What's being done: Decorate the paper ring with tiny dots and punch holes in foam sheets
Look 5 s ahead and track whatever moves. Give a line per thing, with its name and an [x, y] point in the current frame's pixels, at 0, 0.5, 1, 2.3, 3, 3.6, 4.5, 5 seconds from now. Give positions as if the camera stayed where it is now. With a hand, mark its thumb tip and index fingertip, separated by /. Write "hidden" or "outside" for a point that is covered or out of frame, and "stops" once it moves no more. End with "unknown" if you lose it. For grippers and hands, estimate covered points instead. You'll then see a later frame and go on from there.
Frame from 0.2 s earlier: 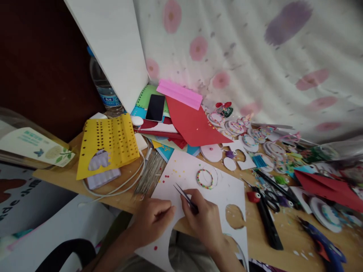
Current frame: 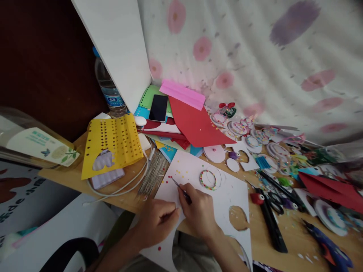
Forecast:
dark blue tweezers: [183, 192] [199, 202] [220, 223] [239, 229] [257, 246] [256, 245] [225, 243] [225, 264]
blue hot glue gun: [326, 243] [326, 243] [326, 243] [326, 243] [326, 243] [326, 243] [326, 243] [338, 246]
tiny red paper dot: [171, 178] [184, 182] [211, 208] [229, 213] [230, 215] [232, 214] [214, 198] [226, 212]
left hand: [177, 209]/[162, 222] [176, 195]/[177, 204] [200, 209]/[213, 205] [225, 210]/[229, 216] [225, 210]/[232, 215] [229, 213]/[234, 214] [223, 212]/[218, 226] [228, 226]/[222, 248]
right hand: [182, 190]/[181, 193] [195, 201]/[191, 198] [220, 230]/[218, 222] [239, 237]/[240, 231] [251, 242]/[244, 243] [250, 242]/[246, 247] [319, 243]/[327, 244] [323, 246]/outside

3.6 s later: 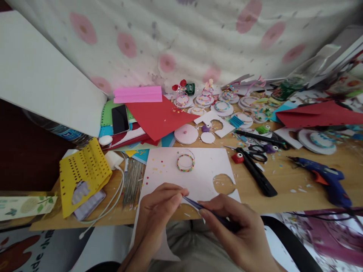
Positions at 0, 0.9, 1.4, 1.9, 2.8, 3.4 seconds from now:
dark blue tweezers: [209, 212] [189, 221] [185, 241] [199, 260] [205, 266] [205, 267]
blue hot glue gun: [322, 174] [322, 174] [324, 169] [289, 201] [280, 201] [282, 202]
tiny red paper dot: [182, 195] [173, 185] [181, 194] [198, 210] [204, 214] [204, 215]
left hand: [180, 194]/[187, 193] [183, 194]/[184, 208] [185, 206]/[184, 228] [199, 226]/[190, 249] [204, 233]/[193, 253] [203, 233]/[193, 254]
right hand: [201, 213]/[201, 218] [293, 178]/[305, 175] [309, 176]/[332, 193] [268, 217]/[280, 212] [263, 210]/[273, 207] [266, 210]/[275, 207]

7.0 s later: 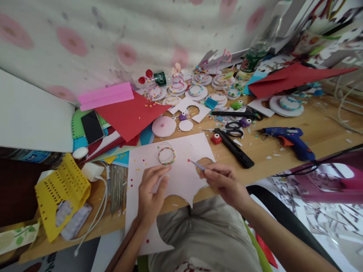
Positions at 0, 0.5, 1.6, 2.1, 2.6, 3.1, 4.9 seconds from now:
dark blue tweezers: [204, 169] [198, 160] [191, 168] [189, 169] [189, 169] [194, 163] [167, 217]
paper ring with colored dots: [166, 156] [166, 156] [169, 159] [169, 160] [169, 160] [170, 161] [154, 171]
tiny red paper dot: [189, 160] [179, 155] [174, 166] [173, 167] hidden hidden hidden
left hand: [168, 176]/[173, 168] [172, 167]/[174, 162] [170, 169]/[169, 169] [170, 169]/[168, 172] [170, 169]/[168, 173] [170, 170]/[167, 174] [137, 212]/[142, 214]
right hand: [205, 171]/[202, 178] [193, 162]/[192, 166] [190, 169]/[187, 171] [189, 170]/[186, 172] [189, 171]/[185, 172] [191, 165]/[189, 166] [177, 224]/[167, 219]

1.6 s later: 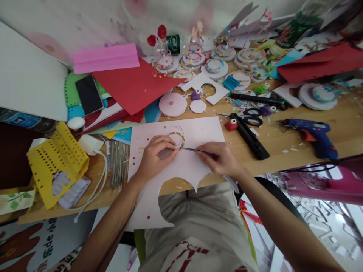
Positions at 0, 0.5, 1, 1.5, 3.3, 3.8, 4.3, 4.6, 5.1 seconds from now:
dark blue tweezers: [200, 152] [198, 153] [197, 153] [205, 147] [176, 201] [204, 194] [180, 130] [183, 125] [218, 141]
paper ring with colored dots: [176, 141] [175, 141] [176, 141] [177, 142] [163, 149] [163, 149] [167, 145] [169, 137] [172, 135]
left hand: [176, 150]/[176, 151] [177, 151]/[175, 153] [176, 151]/[174, 154] [177, 152]/[173, 155] [142, 192]/[148, 195] unknown
right hand: [199, 153]/[195, 155] [198, 154]/[193, 155] [197, 155]/[192, 155] [201, 149]/[198, 150] [188, 208]/[177, 203] [204, 194]/[195, 190] [179, 132]/[178, 138] [181, 128]/[180, 131] [217, 145]/[213, 146]

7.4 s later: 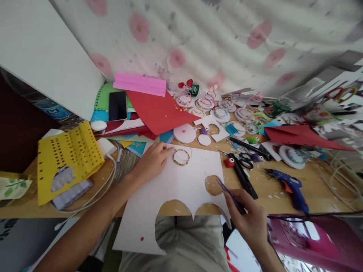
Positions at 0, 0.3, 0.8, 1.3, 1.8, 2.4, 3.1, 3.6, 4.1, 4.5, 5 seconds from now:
dark blue tweezers: [230, 196] [241, 200] [188, 190] [185, 195] [199, 211] [209, 212] [211, 211] [178, 220] [177, 237] [199, 252] [200, 255]
blue hot glue gun: [288, 181] [288, 181] [288, 181] [288, 181] [288, 181] [288, 181] [288, 181] [288, 181] [285, 177] [259, 188] [261, 194]
tiny green paper dot: hidden hidden [172, 177] [170, 181] [172, 191] [184, 193] [190, 190] [177, 184] [185, 191] [204, 202] [205, 203]
left hand: [164, 156]/[174, 150] [165, 155]/[173, 152] [147, 170]/[151, 169] [154, 184]/[158, 184] [170, 189]/[171, 194] [181, 192]/[183, 198] [191, 196]/[197, 195] [177, 191]/[175, 208] [181, 200]/[176, 218] [201, 213]/[194, 231] [201, 217]/[195, 233]
right hand: [226, 195]/[226, 196] [237, 202]/[237, 203] [189, 190]/[188, 196] [184, 195]/[181, 197] [194, 213]/[192, 217] [202, 209]/[202, 219] [202, 209]/[202, 217] [276, 182]/[299, 199] [282, 189]/[293, 195] [252, 203]/[267, 192] [253, 206]/[268, 195]

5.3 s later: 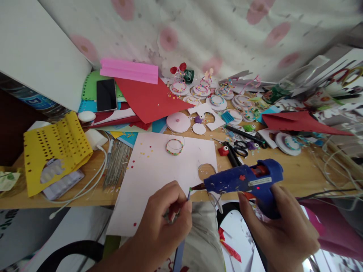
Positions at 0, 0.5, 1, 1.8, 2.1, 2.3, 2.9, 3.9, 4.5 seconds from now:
dark blue tweezers: [181, 238] [181, 237] [182, 236] [184, 204] [182, 200] [183, 196] [196, 185] [194, 162] [192, 164]
blue hot glue gun: [250, 180] [250, 180] [250, 179] [245, 160] [278, 163] [284, 167] stops
tiny green paper dot: [191, 189] [190, 188] [190, 187] [188, 174] [186, 172] [182, 166] [194, 163] [182, 153] [181, 156]
left hand: [187, 201]/[179, 216] [187, 200]/[178, 216] [186, 201]/[178, 216] [188, 183]/[185, 196] [186, 180]/[184, 192] [185, 174]/[184, 186] [196, 170]/[193, 183] [176, 155]/[178, 153] [176, 157]/[177, 157]
right hand: [242, 193]/[255, 182] [243, 193]/[255, 180] [240, 192]/[256, 181] [239, 174]/[251, 169] [270, 170]/[278, 175] [274, 172]/[288, 176] [200, 184]/[194, 199] [195, 163]/[198, 174] [193, 166]/[197, 175]

